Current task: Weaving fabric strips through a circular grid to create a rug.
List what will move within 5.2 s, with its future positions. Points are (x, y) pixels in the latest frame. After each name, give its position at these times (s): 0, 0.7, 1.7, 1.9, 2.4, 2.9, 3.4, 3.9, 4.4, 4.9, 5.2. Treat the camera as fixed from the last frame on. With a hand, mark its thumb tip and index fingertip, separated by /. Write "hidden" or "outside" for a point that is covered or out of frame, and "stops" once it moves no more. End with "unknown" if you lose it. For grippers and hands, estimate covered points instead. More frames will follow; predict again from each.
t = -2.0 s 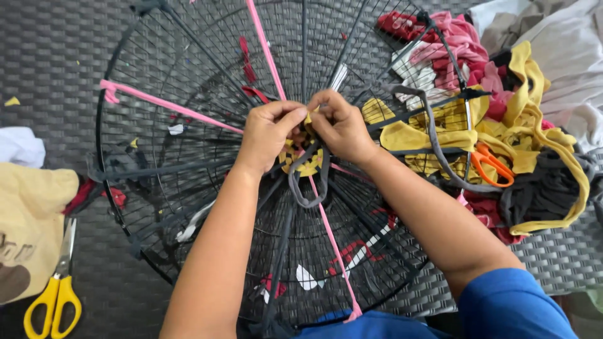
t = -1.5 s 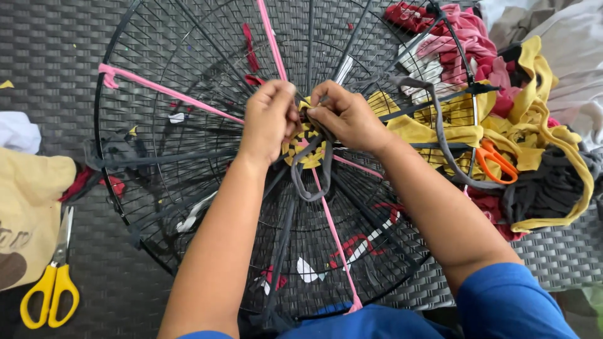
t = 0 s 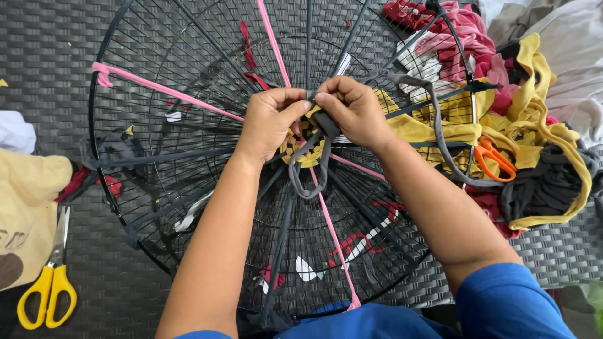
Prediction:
gray fabric strip: (325, 127) (323, 128) (304, 103) (323, 84) (292, 104) (338, 70) (360, 86) (342, 94) (287, 101) (352, 81) (349, 144)
yellow fabric strip: (311, 111) (303, 128) (257, 83) (267, 96) (292, 107) hidden hidden hidden hidden hidden hidden
left hand: (310, 106)/(311, 95) (314, 110)/(313, 106) (230, 44)/(239, 55) (243, 47)/(247, 59) (248, 55)/(252, 66) (339, 68)/(333, 69) (316, 82)/(310, 87) (332, 69)/(327, 70) (355, 44)/(347, 29) (293, 55)/(290, 56) (334, 47)/(326, 41)
right hand: (318, 97)/(317, 97) (317, 99)/(315, 100) (328, 103)/(320, 98) (383, 58)/(364, 54) (320, 121)/(322, 92) (345, 92)/(346, 96) (435, 24)/(430, 51) (344, 72)/(354, 91) (352, 44)/(362, 70) (436, 16)/(443, 40) (348, 34)/(361, 59)

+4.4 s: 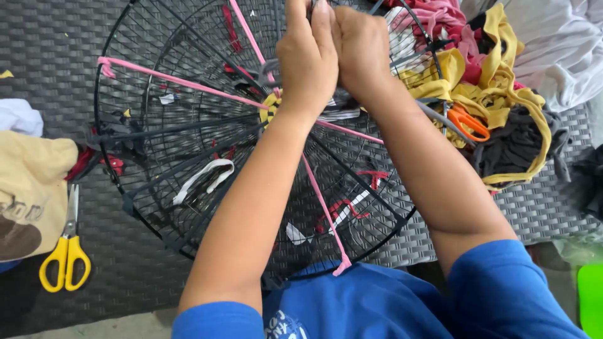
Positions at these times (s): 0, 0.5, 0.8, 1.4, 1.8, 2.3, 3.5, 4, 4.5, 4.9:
gray fabric strip: (269, 71) (331, 52) (328, 109) (330, 114) (312, 57) (331, 115) (311, 92) (314, 95) (311, 88) (312, 96)
yellow fabric strip: hidden hidden hidden hidden hidden hidden (296, 85) (297, 94) (299, 97) (302, 98)
left hand: (324, 10)/outside (273, 28)/(271, 29) (308, 16)/(301, 11) (307, 8)/(306, 11) (243, 29)/(240, 31) (310, 17)/(304, 21) (295, 56)/(301, 52) (295, 67)/(302, 62) (299, 71)/(303, 62) (298, 73)/(302, 62)
right hand: (325, 14)/(337, 39) outside/(415, 10) (320, 4)/(335, 29) (314, 19)/(326, 44) (379, 3)/(382, 28) (324, 31)/(336, 61) (309, 60)/(307, 43) (312, 65)/(306, 60) (313, 71)/(311, 74) (309, 75)/(308, 69)

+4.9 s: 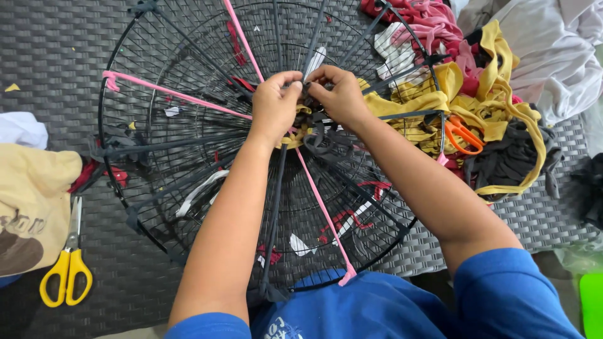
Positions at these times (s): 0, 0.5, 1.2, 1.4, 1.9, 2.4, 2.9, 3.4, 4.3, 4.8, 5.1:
gray fabric strip: (313, 108) (303, 92) (304, 55) (284, 45) (316, 68) (306, 75) (273, 67) (295, 70) (283, 64) (304, 74) (279, 53)
yellow fabric strip: (302, 110) (298, 107) (327, 95) (349, 85) (331, 102) (330, 100) (335, 97) (333, 96) (338, 97) (320, 109) (329, 93)
left hand: (299, 87)/(302, 76) (293, 74)/(298, 77) (275, 62)/(280, 69) (208, 60)/(209, 69) (302, 72)/(311, 66) (297, 81)/(300, 41) (213, 62)/(215, 72) (272, 71)/(277, 73) (246, 66)/(253, 65) (292, 79)/(301, 78) (236, 59)/(242, 55)
right hand: (309, 88)/(308, 82) (307, 81)/(304, 74) (334, 48)/(336, 33) (365, 43)/(370, 17) (334, 65)/(325, 55) (325, 67)/(317, 59) (330, 67)/(326, 59) (324, 65)/(317, 58) (328, 66)/(325, 61) (315, 72)/(308, 63) (325, 53)/(327, 47)

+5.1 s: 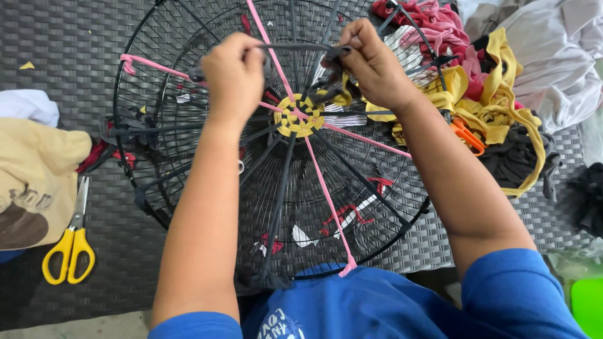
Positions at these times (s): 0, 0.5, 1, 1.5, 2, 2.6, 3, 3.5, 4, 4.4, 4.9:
gray fabric strip: (297, 47) (315, 54) (276, 35) (317, 58) (299, 24) (304, 50) (309, 68) (314, 71) (303, 66) (312, 60) (311, 63)
yellow fabric strip: (343, 89) (317, 98) (333, 85) (317, 88) (334, 73) (323, 79) (324, 91) (328, 89) (317, 91) (319, 80) (318, 79)
left hand: (254, 51)/(260, 47) (303, 67)/(309, 32) (213, 29)/(217, 28) (304, 61)/(316, 30) (262, 18)/(266, 5) (290, 65)/(298, 32) (292, 75)/(317, 27) (304, 68)/(309, 62) (296, 53)/(299, 58) (306, 65)/(310, 55) (311, 65)/(312, 62)
right hand: (342, 51)/(344, 44) (329, 53)/(320, 43) (342, 52)/(340, 42) (330, 62)/(329, 52) (339, 40)/(344, 33) (318, 63)/(319, 56) (320, 65)/(317, 62) (323, 63)/(317, 60) (311, 80)/(318, 71) (326, 68)/(324, 57) (330, 74)/(328, 64)

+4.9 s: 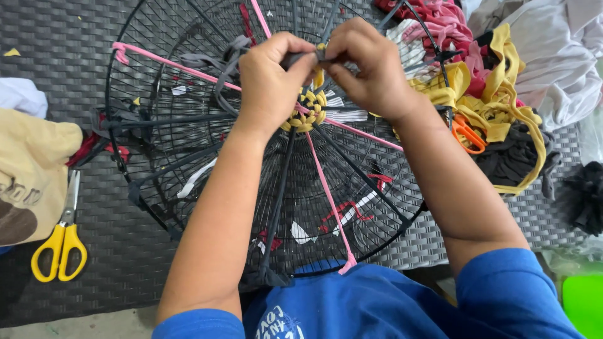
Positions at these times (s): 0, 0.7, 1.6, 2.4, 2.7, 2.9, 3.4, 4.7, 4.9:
gray fabric strip: (313, 57) (309, 52) (299, 60) (271, 81) (246, 51) (244, 49) (241, 46) (242, 43) (247, 45)
yellow fabric strip: (319, 73) (311, 65) (307, 69) (321, 68) (322, 68) (322, 63) (311, 73) (308, 72) (309, 68)
left hand: (313, 58)/(314, 56) (302, 53)/(301, 51) (282, 60)/(286, 46) (255, 84)/(246, 55) (292, 91)/(290, 75) (297, 85)/(297, 76) (292, 75)/(297, 67) (294, 75)/(296, 70) (283, 86)/(288, 82)
right hand: (331, 68)/(330, 58) (312, 65)/(321, 53) (320, 67)/(320, 46) (330, 71)/(325, 69) (320, 77)/(313, 71) (316, 74)/(317, 69) (308, 60)/(308, 62) (309, 72)/(308, 71) (312, 78)/(305, 53)

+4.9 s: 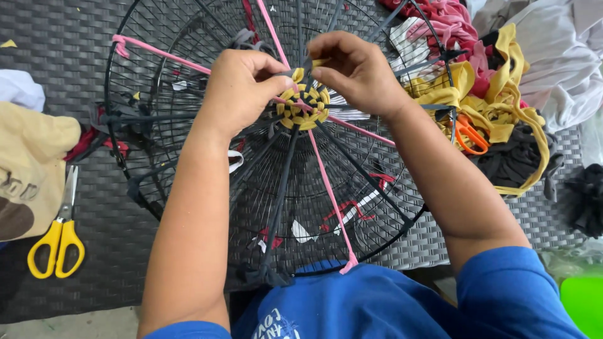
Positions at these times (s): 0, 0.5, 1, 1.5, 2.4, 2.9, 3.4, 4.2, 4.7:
gray fabric strip: (251, 41) (261, 57) (242, 47) (251, 52) (251, 54) (259, 80) (253, 63) (260, 64) (263, 63)
yellow fabric strip: (313, 66) (308, 70) (305, 72) (293, 89) (300, 96) (297, 78) (283, 61) (300, 62) (287, 61)
left hand: (287, 84)/(292, 80) (272, 74)/(275, 78) (307, 100)/(288, 43) (285, 89)/(289, 88) (281, 101)/(282, 103) (267, 73)/(268, 61) (234, 90)/(232, 70) (240, 90)/(222, 84) (250, 83)/(253, 41)
right hand: (316, 76)/(309, 51) (315, 73)/(310, 64) (311, 73)/(306, 67) (299, 93)/(294, 85) (311, 93)/(311, 101) (313, 83)/(302, 79) (285, 52)/(272, 43) (303, 53)/(292, 53) (289, 62)/(280, 57)

